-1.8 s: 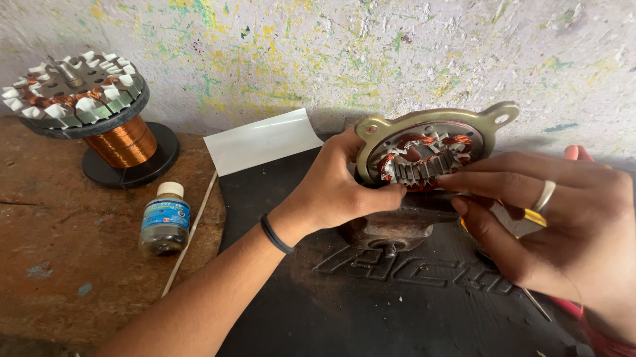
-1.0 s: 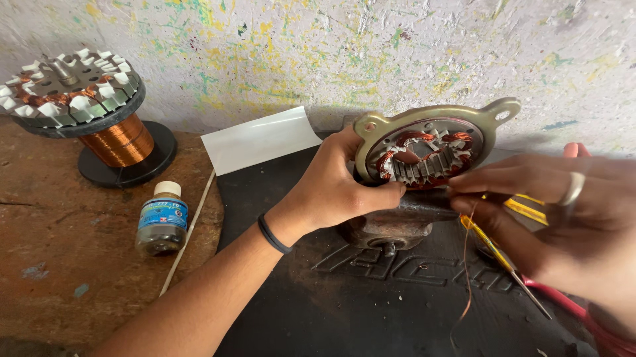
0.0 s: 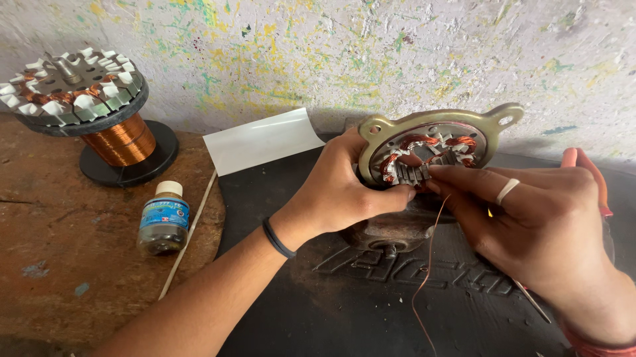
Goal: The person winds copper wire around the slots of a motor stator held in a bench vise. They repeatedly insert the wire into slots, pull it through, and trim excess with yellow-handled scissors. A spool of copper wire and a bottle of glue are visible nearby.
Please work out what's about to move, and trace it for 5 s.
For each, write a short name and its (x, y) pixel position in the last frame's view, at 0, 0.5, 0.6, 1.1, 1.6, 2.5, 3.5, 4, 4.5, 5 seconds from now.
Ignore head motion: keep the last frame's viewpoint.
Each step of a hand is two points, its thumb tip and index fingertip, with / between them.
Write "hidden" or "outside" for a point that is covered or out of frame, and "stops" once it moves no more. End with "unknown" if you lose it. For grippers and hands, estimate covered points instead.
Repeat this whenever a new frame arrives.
loose strand of copper wire: (429, 266) (436, 266) (394, 264) (394, 262) (414, 263) (420, 272) (408, 272) (406, 272) (404, 274) (393, 258)
left hand: (411, 197)/(414, 171) (410, 197)/(418, 161) (411, 196)/(419, 149) (408, 194)/(411, 156) (411, 195)/(412, 155) (349, 171)/(401, 130) (337, 161)/(391, 138) (342, 147)/(386, 145) (340, 158)/(376, 148) (372, 187)/(384, 171)
right hand: (451, 190)/(448, 168) (432, 177)/(445, 163) (430, 181)/(443, 170) (426, 200)/(426, 167) (454, 202)/(466, 178) (407, 198)/(414, 219) (402, 197)/(413, 228) (404, 187)/(412, 221) (381, 217)/(392, 228) (505, 156)/(517, 153)

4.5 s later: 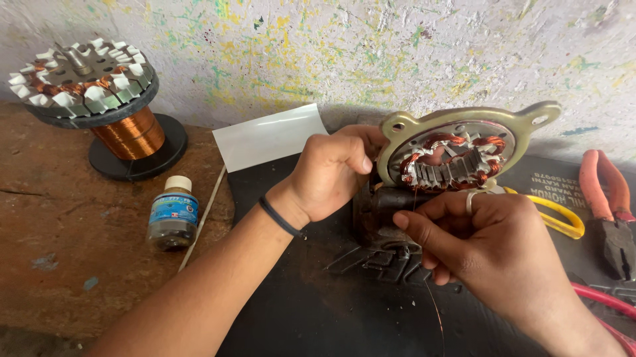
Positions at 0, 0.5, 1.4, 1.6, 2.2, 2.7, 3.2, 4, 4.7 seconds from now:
loose strand of copper wire: (425, 280) (416, 264) (426, 277) (428, 278) (432, 278) (427, 279) (424, 280) (435, 274) (437, 270)
left hand: (360, 157)/(398, 147) (395, 188)/(406, 171) (424, 191)/(422, 152) (422, 189)/(424, 153) (436, 187)/(425, 162) (435, 192)/(418, 159) (434, 195)/(427, 153) (431, 189)/(431, 152) (436, 187)/(438, 143)
right hand: (402, 219)/(413, 231) (542, 158)/(555, 156) (456, 185)/(449, 151) (477, 183)/(454, 156) (490, 176)/(462, 148) (453, 186)/(444, 151) (455, 191)/(445, 151) (451, 196)/(441, 148) (453, 195)/(438, 151)

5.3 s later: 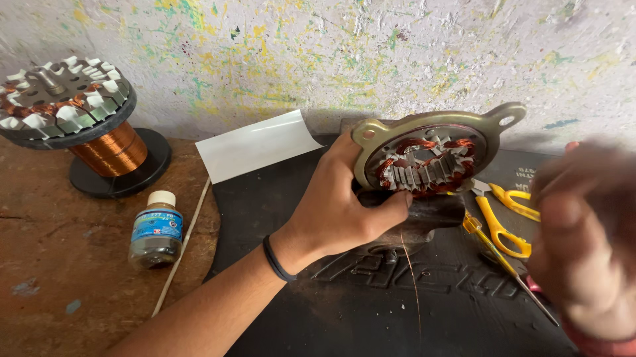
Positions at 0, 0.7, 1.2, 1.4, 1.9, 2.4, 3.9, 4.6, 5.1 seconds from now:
loose strand of copper wire: (412, 273) (400, 255) (417, 277) (415, 281) (414, 279) (412, 279) (397, 276) (414, 267) (412, 263)
left hand: (404, 198)/(408, 144) (408, 196)/(411, 154) (408, 199)/(415, 152) (412, 201)/(416, 145) (399, 194)/(403, 153) (402, 195)/(404, 153) (408, 197)/(412, 156) (425, 197)/(417, 132) (433, 283)/(365, 310)
right hand: (482, 215)/(535, 175) (411, 260)/(432, 257) (505, 195)/(520, 173) (505, 174)/(556, 94) (421, 200)/(435, 132) (424, 201)/(430, 146) (429, 200)/(436, 143) (434, 199)/(437, 149) (434, 201)/(440, 146)

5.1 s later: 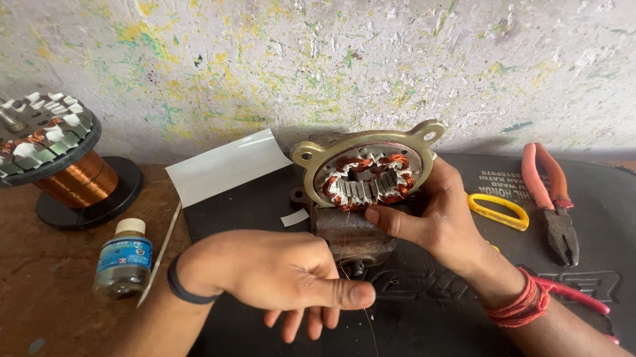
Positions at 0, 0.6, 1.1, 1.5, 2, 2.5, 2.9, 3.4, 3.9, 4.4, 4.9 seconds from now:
loose strand of copper wire: (350, 278) (333, 268) (338, 282) (330, 280) (321, 283) (326, 275) (323, 284) (324, 293) (329, 316) (389, 295) (400, 292)
left hand: (363, 296)/(313, 326) (341, 304)/(311, 338) (273, 275)/(274, 263) (339, 222)/(338, 179) (339, 218)/(342, 184) (343, 211)/(350, 170) (343, 211)/(345, 176) (342, 217)/(348, 178) (345, 220)/(351, 183) (343, 220)/(347, 189) (343, 219)/(350, 190)
right hand: (370, 215)/(373, 163) (357, 213)/(356, 175) (360, 219)/(361, 171) (368, 209)/(372, 148) (368, 214)/(367, 162) (369, 212)/(366, 159) (370, 213)/(363, 157) (437, 209)/(452, 183) (351, 283)/(340, 269) (402, 273)/(396, 253) (409, 237)/(402, 218)

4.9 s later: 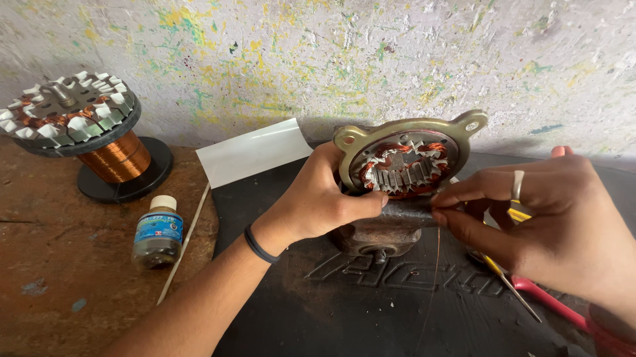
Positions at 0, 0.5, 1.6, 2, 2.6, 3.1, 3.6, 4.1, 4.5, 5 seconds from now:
loose strand of copper wire: (436, 270) (407, 273) (402, 263) (402, 271) (389, 273) (387, 274) (378, 276) (368, 275) (364, 273) (370, 274)
left hand: (383, 200)/(390, 174) (380, 201)/(388, 169) (387, 199)/(393, 154) (384, 198)/(386, 155) (380, 203)/(382, 155) (342, 198)/(377, 151) (340, 184)/(364, 174) (365, 204)/(376, 178) (358, 198)/(384, 170) (374, 206)/(378, 163)
right hand: (447, 219)/(442, 201) (417, 215)/(407, 186) (419, 217)/(435, 214) (402, 227)/(409, 229) (392, 196)/(397, 181) (392, 191)/(396, 175) (375, 212)/(382, 199) (398, 222)/(405, 210) (393, 200)/(426, 120) (394, 201)/(387, 168)

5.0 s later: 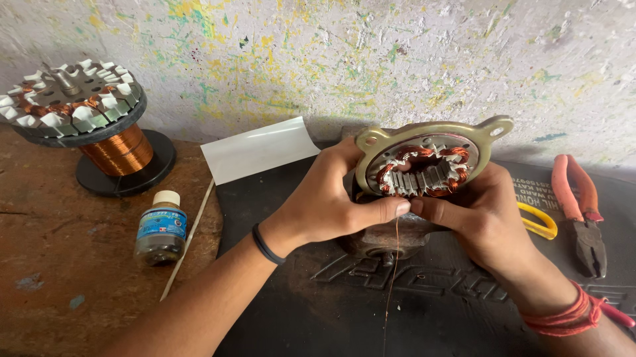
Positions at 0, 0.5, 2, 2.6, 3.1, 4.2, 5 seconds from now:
loose strand of copper wire: (394, 278) (386, 277) (392, 275) (389, 267) (403, 254) (395, 257) (400, 263)
left hand: (403, 209)/(405, 165) (405, 204)/(407, 162) (406, 200)/(409, 159) (401, 200)/(403, 165) (412, 194)/(414, 156) (415, 197)/(417, 157) (416, 198)/(413, 156)
right hand: (416, 204)/(409, 171) (415, 205)/(411, 167) (421, 207)/(413, 169) (421, 203)/(404, 163) (424, 203)/(414, 167) (428, 202)/(418, 172) (516, 162)/(535, 130)

